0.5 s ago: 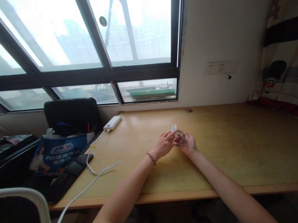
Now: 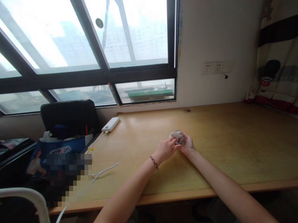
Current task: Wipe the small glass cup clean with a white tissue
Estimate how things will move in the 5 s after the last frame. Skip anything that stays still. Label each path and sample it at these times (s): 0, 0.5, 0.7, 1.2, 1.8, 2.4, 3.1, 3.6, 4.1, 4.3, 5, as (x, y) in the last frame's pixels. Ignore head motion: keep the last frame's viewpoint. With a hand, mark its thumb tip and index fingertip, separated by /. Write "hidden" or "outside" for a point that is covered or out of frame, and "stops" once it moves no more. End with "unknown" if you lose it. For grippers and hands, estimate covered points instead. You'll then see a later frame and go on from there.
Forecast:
small glass cup: (179, 138) (178, 139) (179, 140) (179, 138) (182, 137) (176, 138) (185, 126) (208, 118) (212, 116) stops
white tissue: (175, 136) (176, 138) (175, 137) (176, 139) (175, 142) (174, 145) (169, 138) (172, 138) (172, 138) (170, 136) (178, 139)
left hand: (180, 146)/(178, 143) (178, 147)/(175, 146) (179, 147)/(179, 140) (178, 146)/(178, 146) (176, 141)/(181, 140) (172, 138)/(175, 140) (172, 138)/(170, 136) (171, 138)/(172, 138) (168, 137)/(170, 137) (165, 136)/(166, 135) (167, 137)/(169, 136)
right hand: (182, 132)/(179, 132) (182, 132)/(176, 133) (180, 133)/(177, 134) (182, 133)/(178, 133) (184, 131)/(180, 130) (184, 130)/(180, 130) (184, 131)/(184, 130) (208, 121)/(209, 121) (200, 123)/(199, 119) (179, 135)/(177, 130) (184, 133)/(182, 135)

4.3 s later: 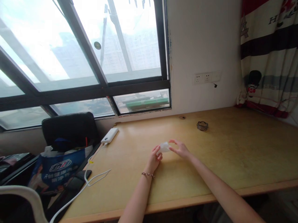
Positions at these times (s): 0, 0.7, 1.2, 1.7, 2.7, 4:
white tissue: (165, 147) (172, 149) (171, 153) (170, 153) (168, 150) (178, 176)
left hand: (160, 147)/(161, 146) (162, 148)/(164, 147) (166, 152)/(163, 145) (165, 152)/(162, 145) (161, 149)/(161, 147) (179, 177)/(179, 179)
right hand: (173, 146)/(171, 140) (177, 144)/(176, 145) (172, 149)/(175, 142) (171, 151)/(175, 141) (176, 149)/(174, 147) (177, 162)/(178, 153)

